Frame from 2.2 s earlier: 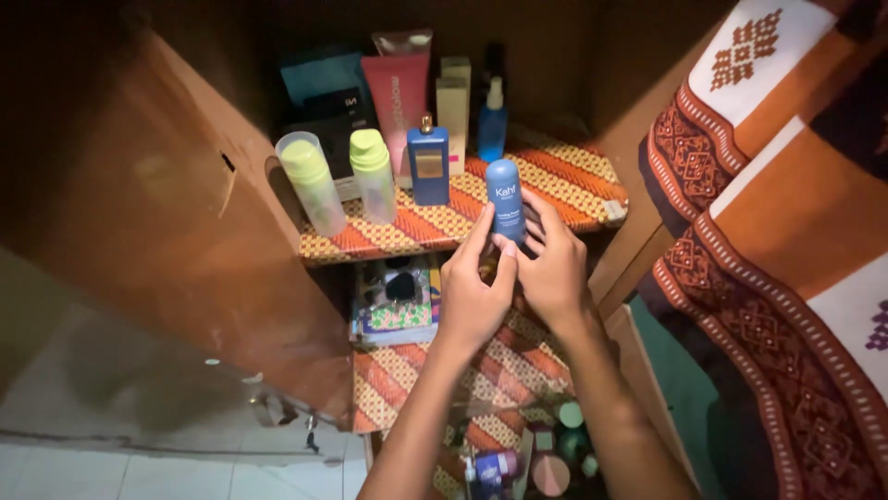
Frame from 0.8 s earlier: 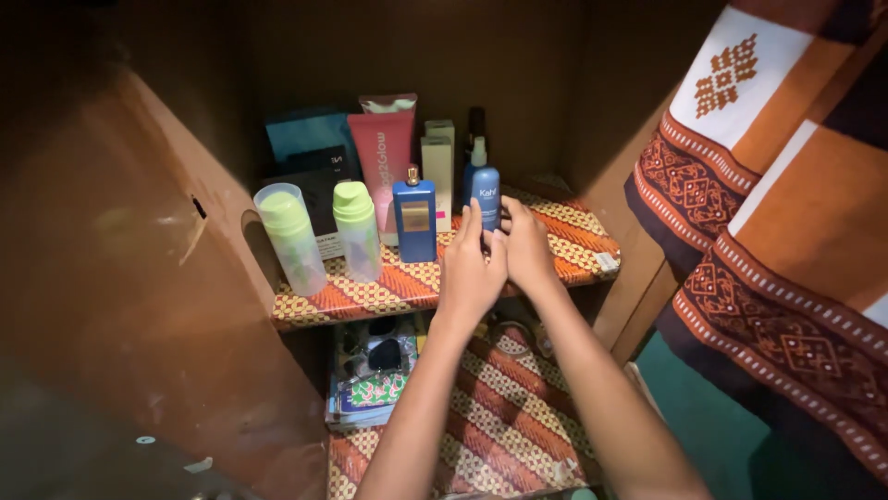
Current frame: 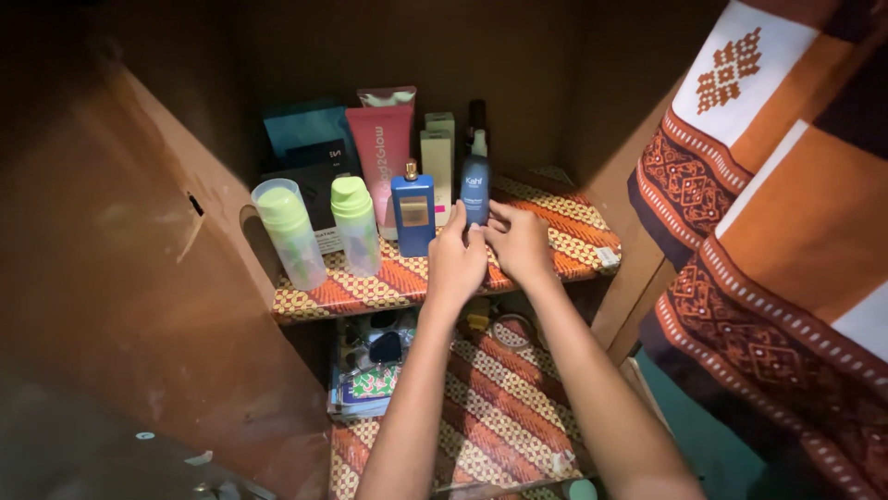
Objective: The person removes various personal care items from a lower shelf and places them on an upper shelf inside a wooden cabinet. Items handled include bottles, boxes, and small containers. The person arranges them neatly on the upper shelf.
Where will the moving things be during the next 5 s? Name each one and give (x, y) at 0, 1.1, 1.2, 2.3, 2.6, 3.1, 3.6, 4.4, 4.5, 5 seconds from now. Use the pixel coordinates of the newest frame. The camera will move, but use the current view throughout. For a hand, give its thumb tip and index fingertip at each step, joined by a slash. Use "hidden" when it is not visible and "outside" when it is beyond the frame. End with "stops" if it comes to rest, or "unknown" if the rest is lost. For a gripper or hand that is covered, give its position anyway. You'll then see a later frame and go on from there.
left hand: (475, 225)/(461, 201) (470, 320)/(475, 294) (468, 337)/(475, 312) outside/(460, 491) outside outside outside outside outside outside
right hand: (480, 232)/(483, 201) (509, 311)/(505, 299) (507, 329)/(501, 317) (492, 492)/(486, 482) outside outside outside outside outside outside

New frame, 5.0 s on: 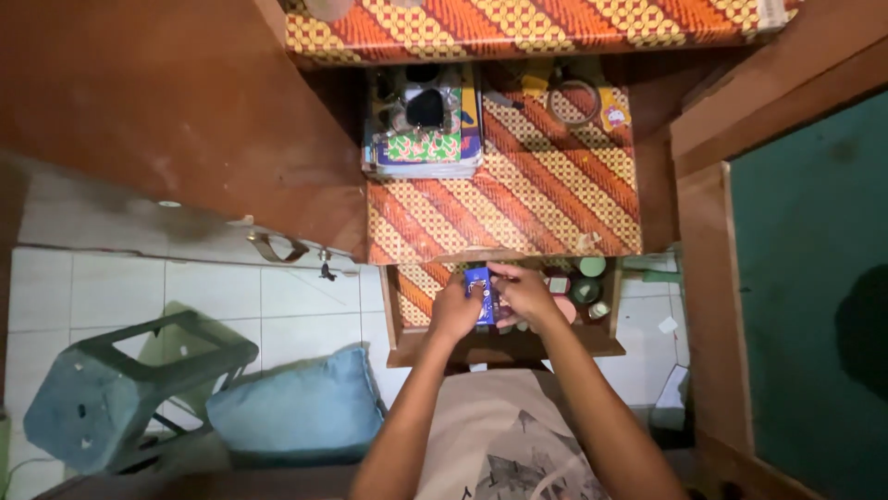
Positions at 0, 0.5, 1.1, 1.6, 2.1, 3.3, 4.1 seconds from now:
small blue Lunar box: (479, 296) (472, 255) (460, 220) (469, 225) (470, 210) (458, 203) (469, 217)
left hand: (481, 282)/(472, 281) (465, 244)/(460, 231) (436, 217)/(439, 184) (460, 234)/(443, 194) (479, 242)/(449, 185) (463, 230)/(434, 170) (462, 218)/(442, 184)
right hand: (489, 280)/(489, 265) (484, 235)/(490, 214) (486, 197)/(496, 153) (509, 206)/(509, 176) (503, 203)/(505, 168) (474, 239)/(504, 158) (486, 224)/(510, 159)

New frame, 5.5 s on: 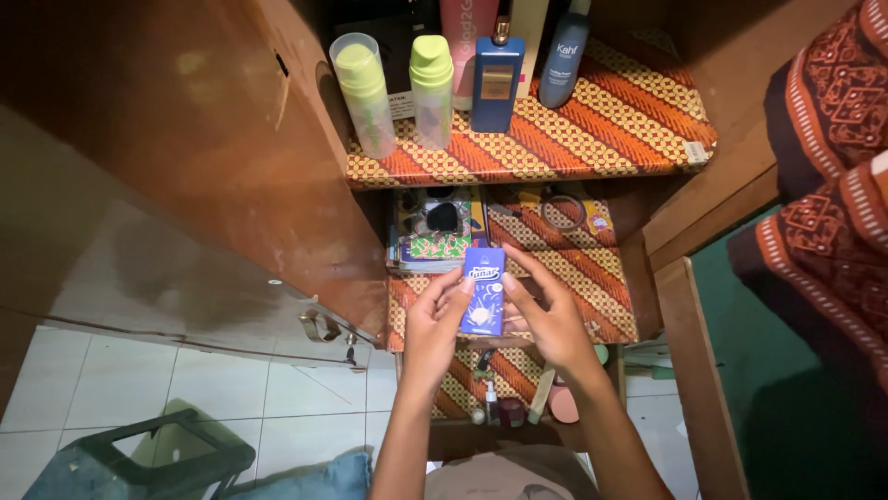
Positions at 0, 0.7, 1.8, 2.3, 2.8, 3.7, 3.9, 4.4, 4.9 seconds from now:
small blue Lunar box: (483, 290) (491, 272) (531, 195) (543, 124) (536, 102) (536, 99) (536, 112) stops
left hand: (472, 283)/(470, 267) (488, 299)/(473, 281) (518, 224)/(511, 188) (538, 157)/(525, 110) (538, 148)/(518, 96) (535, 151)/(515, 100) (532, 161)/(517, 112) (511, 230)/(521, 204) (500, 302)/(511, 285)
right hand: (502, 276)/(503, 239) (499, 300)/(513, 229) (527, 221)/(565, 161) (537, 146)/(580, 83) (535, 124)/(577, 58) (532, 133)/(584, 60) (536, 140)/(597, 76) (562, 228)/(564, 215) (538, 301)/(532, 298)

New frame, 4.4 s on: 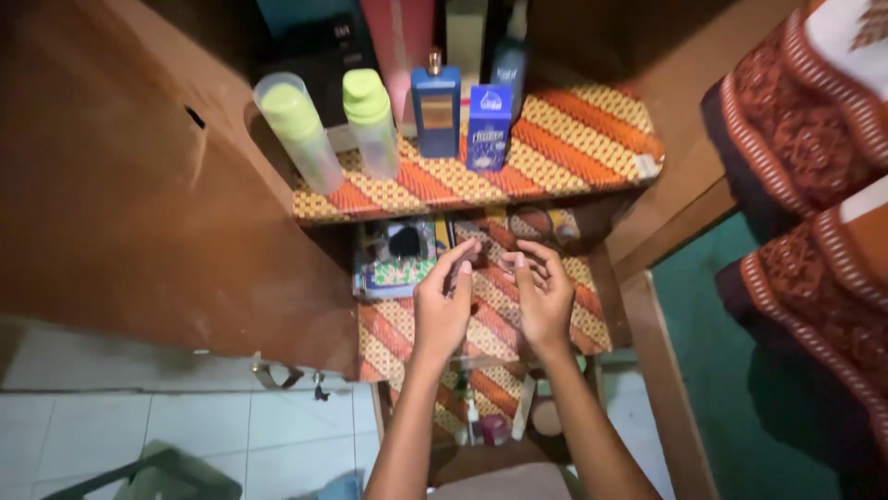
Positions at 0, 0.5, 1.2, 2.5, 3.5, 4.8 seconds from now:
round pink jar: (547, 417) (547, 417) (547, 417) (537, 408) (496, 387) (448, 355)
left hand: (466, 265)/(475, 238) (467, 332)/(477, 313) (497, 370)/(507, 354) (537, 409)/(528, 396) (518, 411)/(497, 381) (466, 372)/(439, 326)
right hand: (521, 256)/(522, 241) (507, 325)/(501, 322) (528, 353)/(524, 351) (532, 408)/(541, 398) (503, 391)/(510, 390) (461, 325)/(460, 332)

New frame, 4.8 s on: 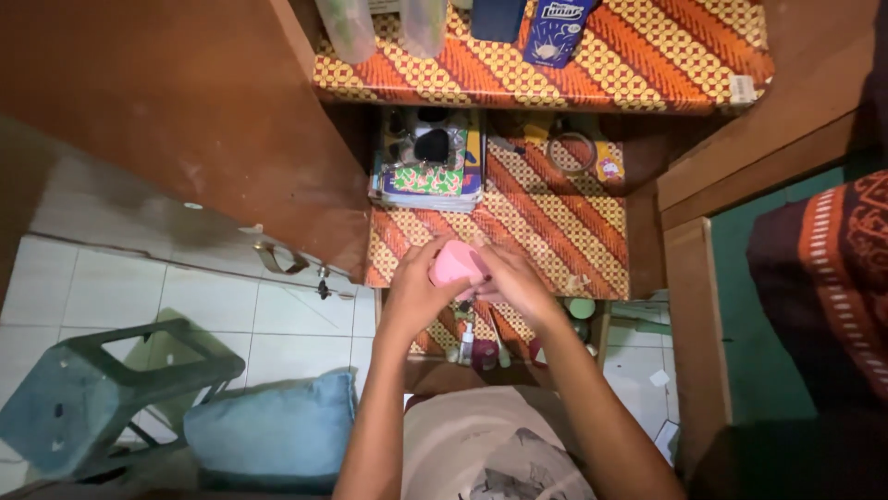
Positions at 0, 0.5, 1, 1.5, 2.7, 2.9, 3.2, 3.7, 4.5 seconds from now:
round pink jar: (457, 267) (464, 262) (467, 236) (500, 217) (596, 152) (626, 113) (655, 53) (668, 12) outside
left hand: (472, 287)/(451, 236) (451, 225)/(451, 213) (435, 222)/(452, 215) (505, 228)/(487, 180) (583, 181)/(579, 114) (601, 159)/(599, 90) (625, 110)/(628, 49) (615, 85)/(651, 26) outside
right hand: (476, 238)/(472, 248) (464, 234)/(454, 222) (476, 239)/(492, 202) (510, 216)/(535, 183) (582, 205)/(606, 165) (601, 175)/(627, 135) (637, 111)/(659, 66) (646, 75)/(669, 23) outside

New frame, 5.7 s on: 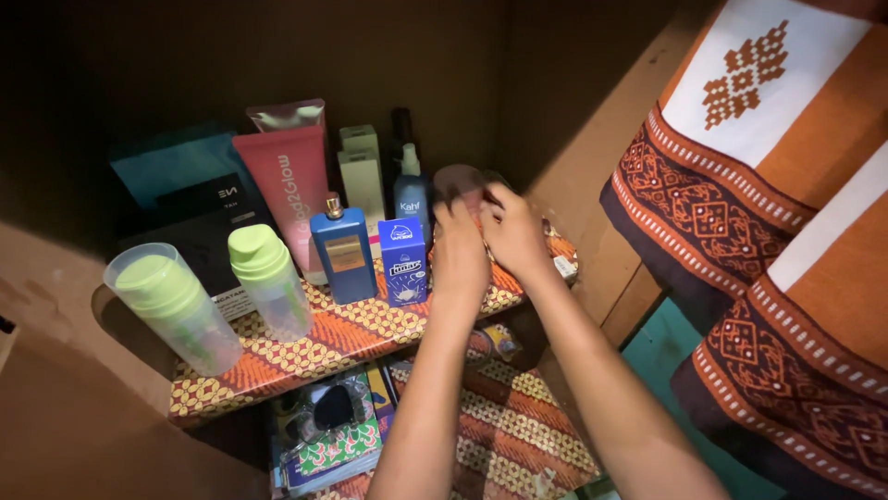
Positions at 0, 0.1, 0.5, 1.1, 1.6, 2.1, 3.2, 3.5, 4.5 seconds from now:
left hand: (463, 233)/(462, 208) (462, 242)/(458, 209) (473, 247)/(458, 202) (482, 253)/(464, 211) (492, 317)/(487, 273) (485, 458)/(496, 421) outside outside outside
right hand: (481, 210)/(474, 186) (488, 208)/(477, 191) (487, 203)/(477, 189) (500, 211)/(491, 193) (523, 264)/(512, 240) (540, 404)/(529, 379) outside outside outside

